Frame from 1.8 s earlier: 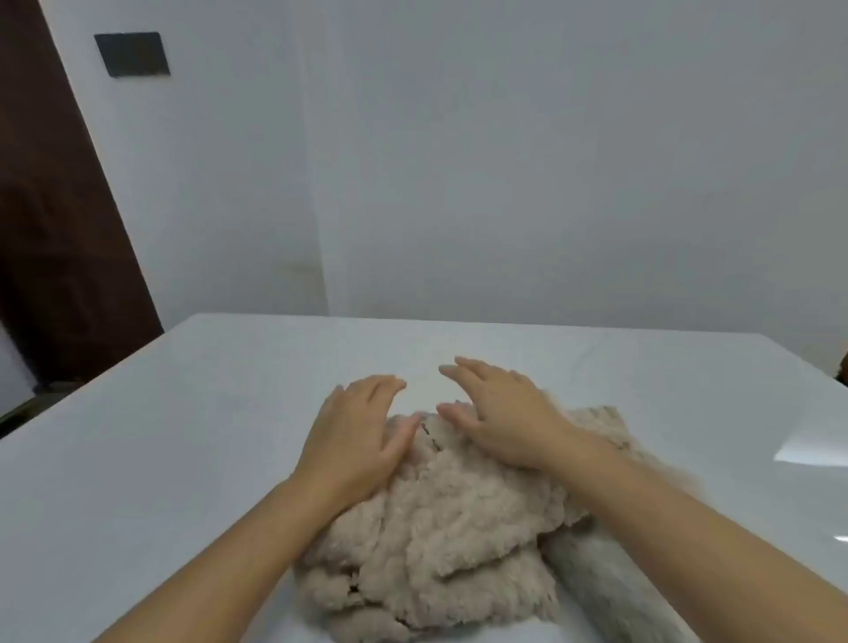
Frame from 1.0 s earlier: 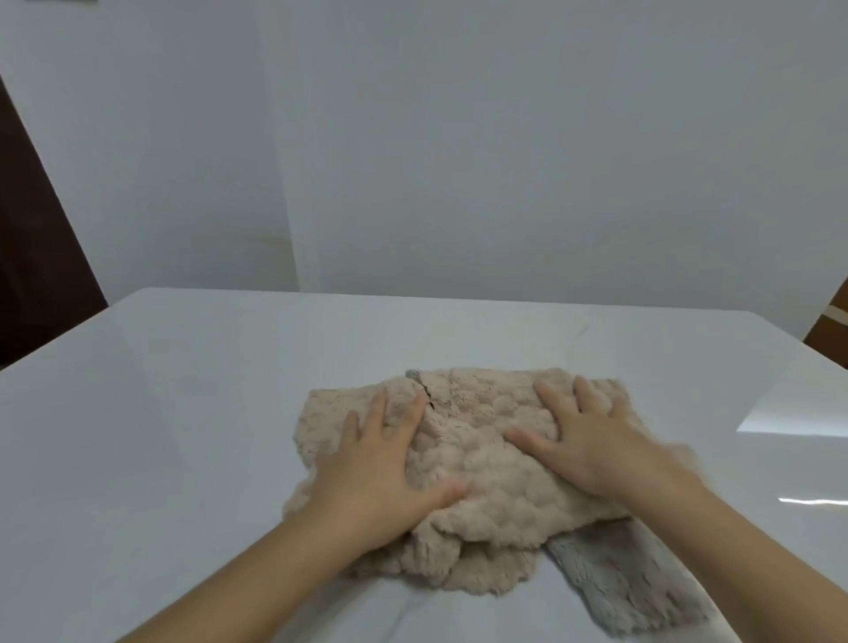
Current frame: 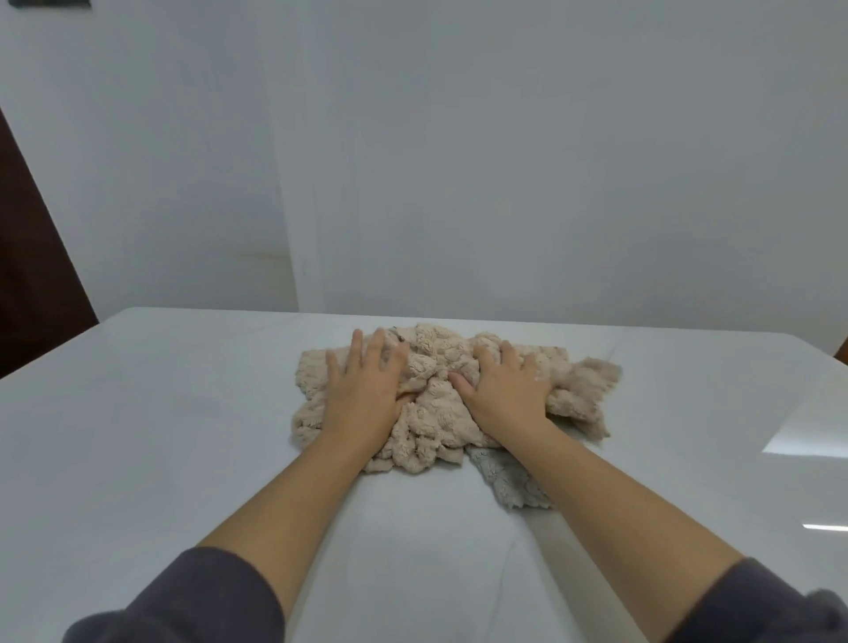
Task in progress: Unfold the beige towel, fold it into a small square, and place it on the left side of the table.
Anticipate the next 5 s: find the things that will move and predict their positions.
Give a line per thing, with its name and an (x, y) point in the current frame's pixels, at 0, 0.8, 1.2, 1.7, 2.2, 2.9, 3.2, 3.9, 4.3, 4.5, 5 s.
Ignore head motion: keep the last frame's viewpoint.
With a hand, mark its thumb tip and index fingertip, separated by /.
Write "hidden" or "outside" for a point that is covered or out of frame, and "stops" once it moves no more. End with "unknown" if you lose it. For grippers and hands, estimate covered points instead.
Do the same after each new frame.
beige textured towel: (424, 414) (441, 437) (413, 446) outside outside outside outside outside outside outside outside
pile of beige and grey towels: (537, 404) (508, 406) stops
left hand: (405, 393)/(401, 343) (355, 389)/(303, 406) (251, 380)/(252, 368) (285, 606)/outside (377, 579)/(370, 499) (356, 543)/(352, 479) (352, 628)/(353, 529) outside outside outside outside
right hand: (452, 371)/(476, 347) (535, 309)/(518, 311) (565, 350)/(582, 373) (515, 601)/outside (430, 536)/(445, 483) (424, 543)/(436, 479) (400, 604)/(414, 513) outside outside outside (539, 610)/outside

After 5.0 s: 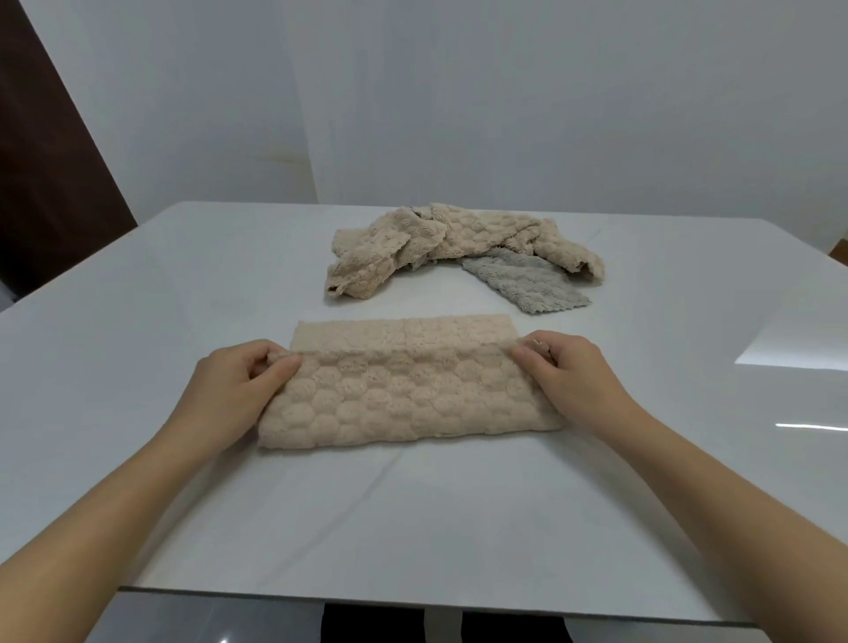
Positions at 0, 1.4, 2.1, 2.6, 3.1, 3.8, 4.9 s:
beige textured towel: (408, 387) (404, 363) (401, 365) (400, 370) (394, 392) stops
left hand: (295, 355)/(298, 374) (390, 351)/(383, 313) (367, 352)/(355, 314) (348, 351)/(333, 340) (384, 394)/(396, 344) (387, 411)/(381, 352) (302, 429)/(327, 366)
right hand: (511, 345)/(537, 373) (409, 349)/(409, 314) (432, 344)/(438, 310) (458, 330)/(463, 300) (422, 361)/(439, 323) (422, 357)/(416, 315) (441, 433)/(403, 387)

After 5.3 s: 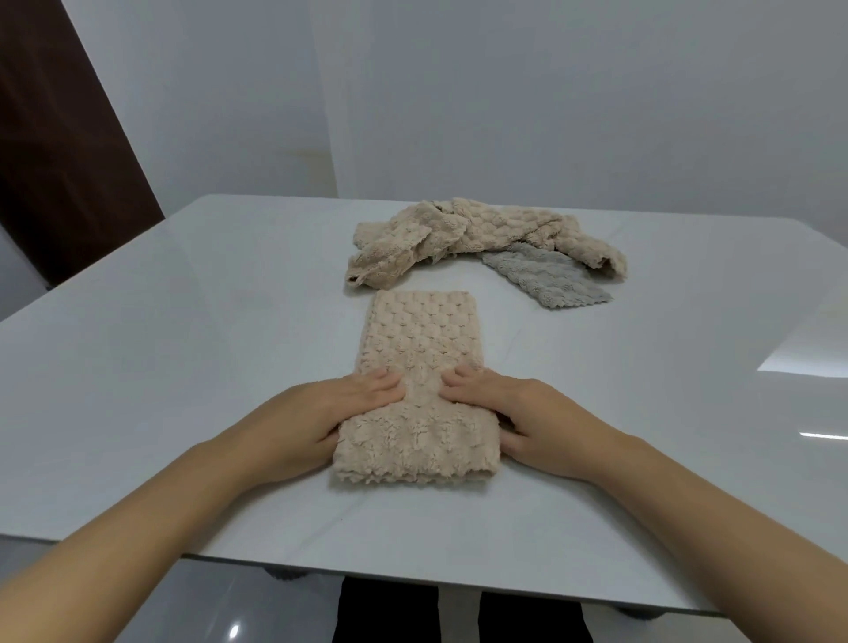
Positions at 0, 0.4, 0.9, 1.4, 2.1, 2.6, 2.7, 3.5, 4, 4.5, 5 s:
beige textured towel: (419, 387) (415, 340) (423, 336) (414, 369) (405, 367) (407, 364) (405, 363) (422, 350) (422, 368) (440, 394) (438, 347)
left hand: (370, 425)/(407, 386) (377, 318)/(354, 355) (368, 310)/(360, 312) (397, 314)/(377, 326) (404, 310)/(398, 272) (393, 279)/(400, 286) (389, 282)/(392, 288) (370, 306)/(386, 280) (416, 301)/(409, 313) (427, 316)/(430, 326) (421, 319)/(421, 255)
right hand: (470, 422)/(437, 385) (469, 324)/(482, 354) (468, 321)/(477, 328) (459, 327)/(457, 323) (451, 329)/(461, 333) (456, 332)/(472, 345) (455, 332)/(478, 345) (463, 316)/(461, 315) (439, 332)/(440, 310) (449, 327)/(443, 305) (494, 285)/(482, 286)

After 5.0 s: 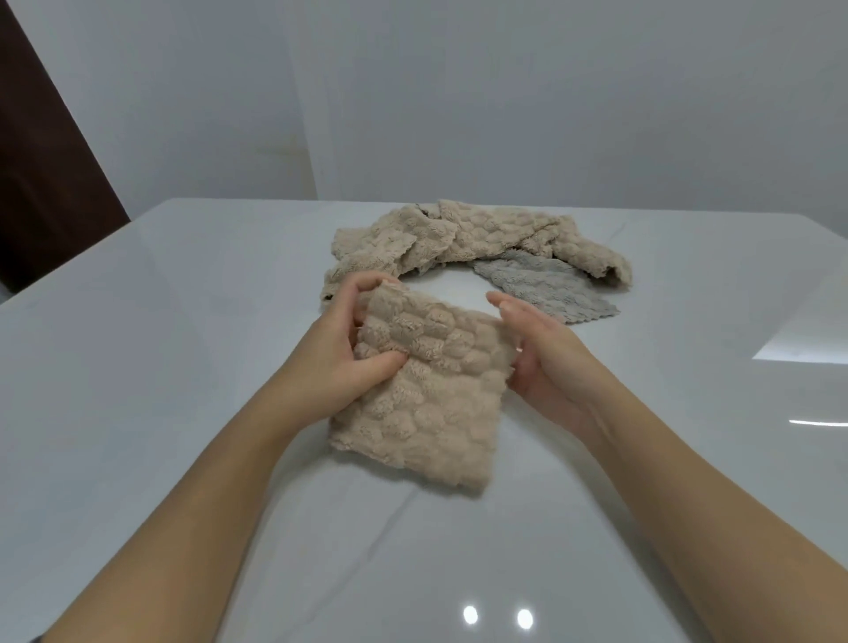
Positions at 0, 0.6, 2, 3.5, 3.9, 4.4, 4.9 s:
beige textured towel: (427, 384) (447, 363) (428, 371) (413, 390) (403, 392) (336, 370) (153, 324)
left hand: (405, 353)/(403, 279) (392, 363)/(402, 321) (364, 312)/(369, 345) (409, 379)/(376, 328) (344, 349)/(328, 367) (292, 330)/(295, 330) (96, 272)/(103, 279)
right hand: (490, 311)/(476, 309) (476, 308)/(471, 288) (476, 310)/(487, 348) (431, 350)/(426, 318) (426, 373)/(422, 329) (370, 329)/(382, 318) (193, 297)/(204, 283)

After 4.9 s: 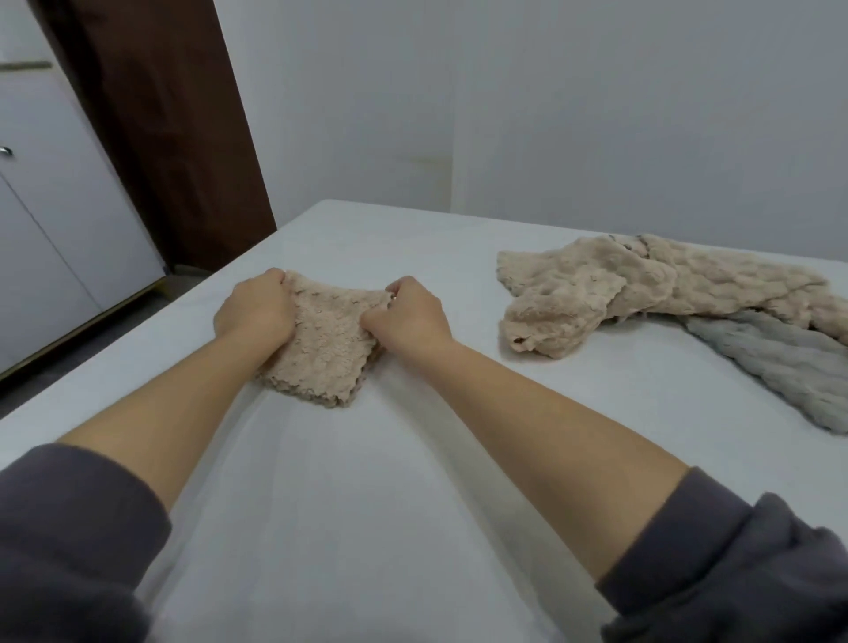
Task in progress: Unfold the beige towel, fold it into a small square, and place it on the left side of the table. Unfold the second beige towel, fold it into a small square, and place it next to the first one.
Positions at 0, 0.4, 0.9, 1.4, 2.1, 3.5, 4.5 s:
beige textured towel: (325, 338) (267, 308) (255, 311) (253, 300) stops
beige textured towel: (576, 292) (576, 292) (576, 292) (576, 292) (592, 297) (621, 501) (612, 497)
left hand: (279, 275)/(279, 281) (235, 257)/(230, 269) (268, 284)/(260, 266) (428, 284)/(429, 264) (574, 282)/(583, 275) (635, 415)/(621, 359) (605, 426)/(572, 360)
right hand: (371, 316)/(379, 301) (312, 284)/(322, 269) (291, 303)/(308, 275) (475, 311)/(466, 273) (644, 291)/(610, 268) (673, 422)/(666, 370) (660, 416)/(665, 367)

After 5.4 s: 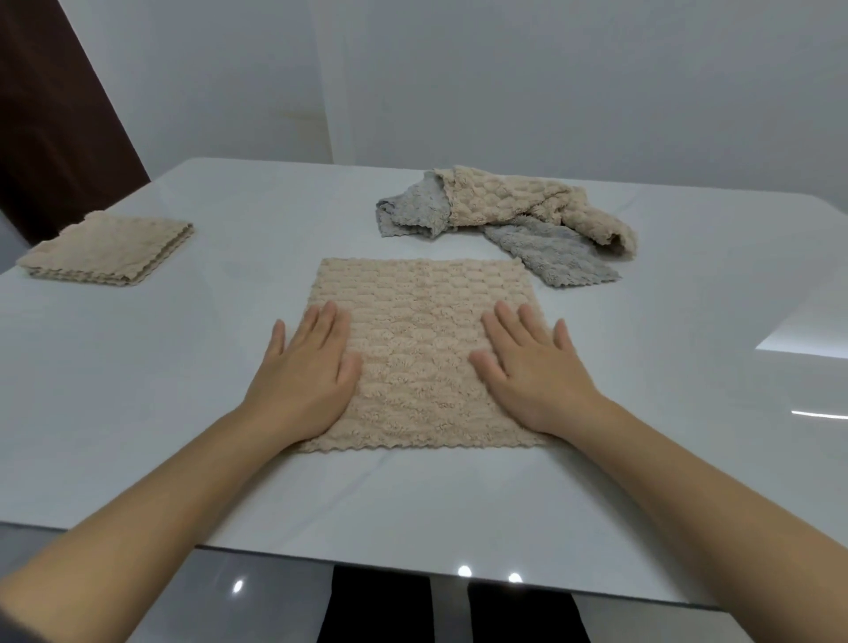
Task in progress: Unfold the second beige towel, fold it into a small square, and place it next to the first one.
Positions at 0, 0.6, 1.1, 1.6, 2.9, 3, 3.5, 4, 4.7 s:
beige textured towel: (420, 353) (421, 353) (420, 336) (425, 337) (427, 314) (426, 317) (412, 318) stops
left hand: (353, 347)/(342, 302) (390, 394)/(383, 352) (337, 407)/(360, 387) (309, 296)/(305, 331) (412, 312)/(413, 273) (410, 318)/(410, 274) (379, 298)/(371, 264) (375, 299)/(364, 266) (368, 302)/(364, 269)
right hand: (476, 348)/(487, 306) (491, 370)/(495, 326) (530, 385)/(504, 363) (542, 308)/(555, 334) (469, 283)/(475, 252) (452, 311)/(461, 276) (432, 296)/(436, 258) (450, 299)/(460, 265) (450, 305)/(459, 272)

